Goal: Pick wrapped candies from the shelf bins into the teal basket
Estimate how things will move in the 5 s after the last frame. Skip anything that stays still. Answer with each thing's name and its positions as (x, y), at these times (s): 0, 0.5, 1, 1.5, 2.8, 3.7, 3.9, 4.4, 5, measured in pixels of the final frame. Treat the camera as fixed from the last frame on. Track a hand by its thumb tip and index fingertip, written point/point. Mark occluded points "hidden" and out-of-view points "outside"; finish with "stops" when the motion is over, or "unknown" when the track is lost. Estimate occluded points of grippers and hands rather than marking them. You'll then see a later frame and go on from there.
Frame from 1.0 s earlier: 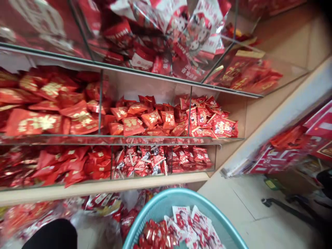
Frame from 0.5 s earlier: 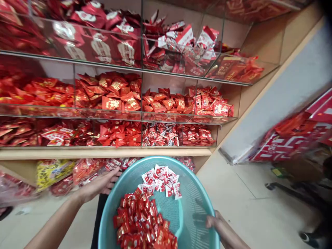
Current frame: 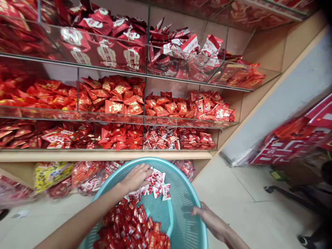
teal plastic basket: (148, 213) (149, 203) (146, 198) (152, 200) (149, 203) stops
bunch of white and red wrapped candies: (155, 185) (151, 182) (150, 181) (151, 179) (155, 191) (146, 187) stops
left hand: (149, 181)/(153, 173) (143, 172)/(147, 171) (137, 168)/(139, 167) (125, 171)/(125, 168) (157, 192)/(168, 174) (165, 186)/(170, 183) (168, 186)/(171, 183) (140, 177)/(146, 169) (138, 185)/(141, 173)
right hand: (194, 210)/(187, 201) (164, 195)/(165, 182) (163, 193)/(165, 185) (124, 188)/(129, 177) (168, 192)/(166, 193) (171, 191)/(169, 194) (171, 192)/(169, 194) (170, 200)/(162, 181) (166, 190)/(156, 184)

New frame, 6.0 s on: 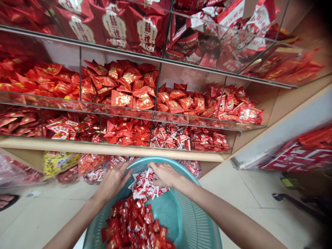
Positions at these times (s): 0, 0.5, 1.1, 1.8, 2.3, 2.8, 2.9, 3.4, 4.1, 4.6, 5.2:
teal plastic basket: (153, 211) (152, 208) (150, 213) (151, 206) (152, 204) (153, 197) (157, 196) (158, 192) (152, 200) (152, 201) (160, 199)
left hand: (130, 171)/(132, 162) (129, 169)/(128, 163) (132, 171)/(131, 163) (132, 166)/(133, 162) (141, 161)/(140, 157) (141, 160)/(142, 157) (140, 160)/(141, 157) (140, 160)/(142, 157) (140, 158)/(140, 155) (141, 157)/(141, 155) (145, 157)/(146, 156)
right hand: (155, 181)/(149, 167) (169, 185)/(170, 183) (167, 187)/(164, 190) unknown

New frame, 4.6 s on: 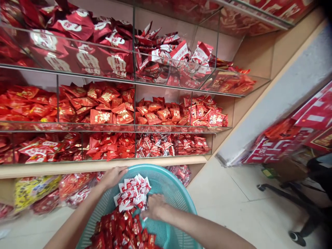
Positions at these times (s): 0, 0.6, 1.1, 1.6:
teal plastic basket: (139, 214) (146, 210) (151, 192) (151, 190)
bunch of white and red wrapped candies: (132, 193) (133, 194) (136, 191) (137, 187)
left hand: (128, 169)/(129, 168) (131, 169)/(133, 168) (135, 169)/(136, 167) (130, 170)/(131, 168)
right hand: (145, 216)/(150, 211) (140, 185)/(142, 174) (143, 184)/(144, 173) (173, 145)/(168, 143)

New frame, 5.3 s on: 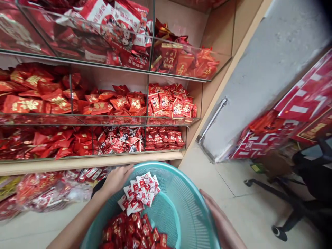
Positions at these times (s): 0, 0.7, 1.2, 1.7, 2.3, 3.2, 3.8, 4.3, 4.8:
teal plastic basket: (153, 214) (144, 207) (146, 196) (147, 181) (153, 183) (146, 197) (144, 205) stops
red candy packet with cartoon print: (177, 109) (177, 109) (177, 109) (177, 109) (176, 108) (177, 105) (156, 194) (159, 201) (154, 204)
left hand: (133, 170)/(133, 166) (137, 172)/(136, 155) (138, 203)/(142, 167) (141, 191)/(146, 167) (119, 166)/(126, 158) (122, 165)/(126, 157) stops
right hand: (208, 194)/(199, 189) (197, 208)/(200, 194) (200, 201)/(198, 193) unknown

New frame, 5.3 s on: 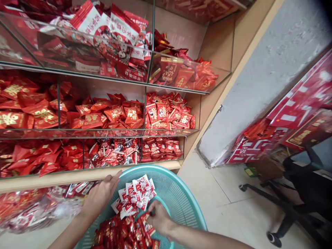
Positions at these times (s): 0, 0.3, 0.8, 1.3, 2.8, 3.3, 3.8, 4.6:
teal plastic basket: (143, 216) (148, 204) (148, 192) (148, 192) (148, 209) (148, 221) stops
red candy packet with cartoon print: hidden (183, 119) (183, 119) (183, 119) (170, 168) (154, 216) (148, 223) (148, 224)
left hand: (117, 181)/(120, 170) (115, 180)/(119, 171) (134, 169)/(133, 168) (130, 173)/(133, 170) (134, 172)/(133, 168) (134, 173)/(133, 169) unknown
right hand: (150, 223)/(150, 213) (158, 203)/(156, 195) (183, 159)/(180, 156) (196, 114)/(197, 116) (180, 170)/(181, 170) (162, 218)/(165, 214) (156, 229)/(157, 225) (147, 202)/(151, 206)

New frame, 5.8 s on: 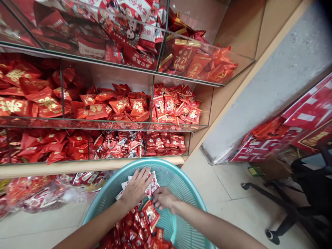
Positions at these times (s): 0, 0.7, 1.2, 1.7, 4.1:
teal plastic basket: (147, 212) (148, 213) (149, 213) (149, 215) (153, 183)
left hand: (149, 194)/(155, 174) (150, 194)/(155, 174) (149, 192)/(155, 175) (149, 194)/(155, 175) (122, 169)/(127, 166)
right hand: (153, 199)/(154, 199) (154, 215)/(159, 211) (152, 220)/(150, 205) (153, 213)/(156, 204) (211, 177)/(211, 170)

